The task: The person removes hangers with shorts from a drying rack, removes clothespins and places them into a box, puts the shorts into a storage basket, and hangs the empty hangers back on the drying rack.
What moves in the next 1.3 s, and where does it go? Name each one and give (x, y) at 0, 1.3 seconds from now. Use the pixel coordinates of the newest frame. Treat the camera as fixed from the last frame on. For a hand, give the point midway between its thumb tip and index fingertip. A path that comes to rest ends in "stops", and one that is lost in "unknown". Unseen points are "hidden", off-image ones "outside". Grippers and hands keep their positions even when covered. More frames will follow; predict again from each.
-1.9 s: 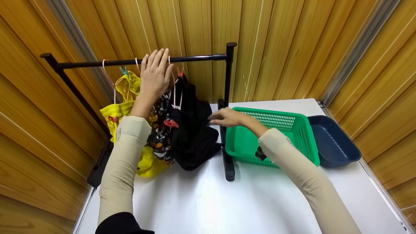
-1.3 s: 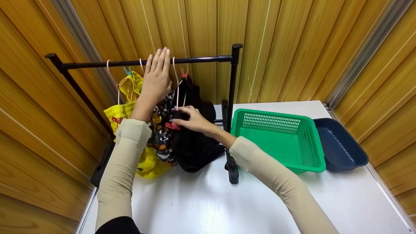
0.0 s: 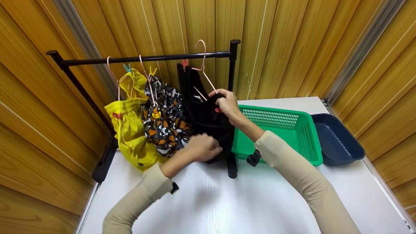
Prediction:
pink wire hanger: (203, 79) (217, 93)
red clothespin: (218, 110) (253, 114)
red clothespin: (185, 64) (180, 86)
left hand: (221, 149) (184, 119)
right hand: (217, 102) (247, 107)

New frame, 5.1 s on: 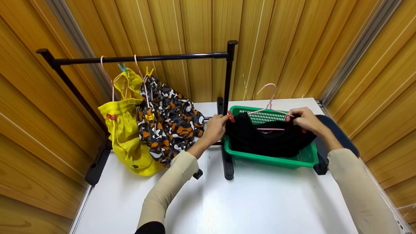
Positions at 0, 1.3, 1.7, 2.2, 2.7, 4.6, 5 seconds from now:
pink wire hanger: (268, 116) (260, 117) (259, 116) (258, 117) (259, 119) (259, 120) (261, 122)
red clothespin: (304, 129) (292, 122) (292, 120) (294, 119) (324, 118) hidden hidden
left hand: (231, 123) (225, 130) stops
right hand: (294, 124) (297, 125) (299, 122) (303, 120) (330, 122) (326, 138) (293, 134)

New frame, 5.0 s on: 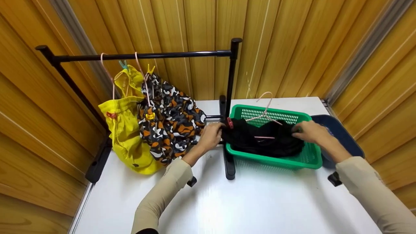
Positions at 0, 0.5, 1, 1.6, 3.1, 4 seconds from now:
red clothespin: (230, 123) (231, 125) (232, 125) (234, 129) (329, 119) hidden
right hand: (296, 135) (258, 133) (235, 128) (237, 134) (333, 123) (333, 142)

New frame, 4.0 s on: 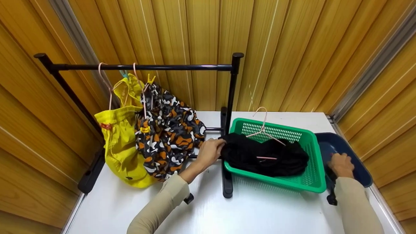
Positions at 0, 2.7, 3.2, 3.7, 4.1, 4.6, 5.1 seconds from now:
pink wire hanger: (263, 138) (281, 132) (276, 123) (285, 136) (288, 139) (309, 142) (307, 134)
left hand: (229, 145) (244, 137) (244, 133) (247, 135) (243, 133) (232, 123) unknown

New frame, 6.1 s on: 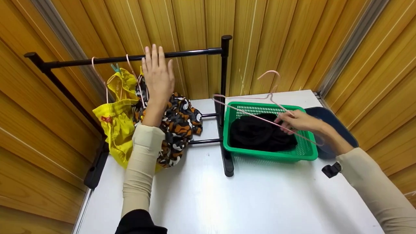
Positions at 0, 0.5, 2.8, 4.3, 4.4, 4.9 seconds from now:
pink wire hanger: hidden (218, 95) (178, 91) stops

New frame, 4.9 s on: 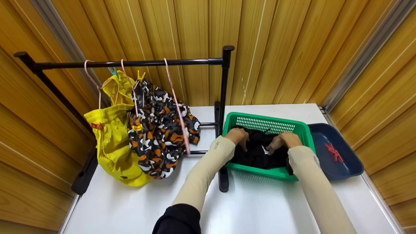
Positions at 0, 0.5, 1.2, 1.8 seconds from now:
pink wire hanger: (133, 92) (133, 92) (133, 92) (125, 84)
left hand: (251, 148) (251, 148) (230, 130) (136, 88)
right hand: (272, 153) (272, 154) (281, 153) (266, 133)

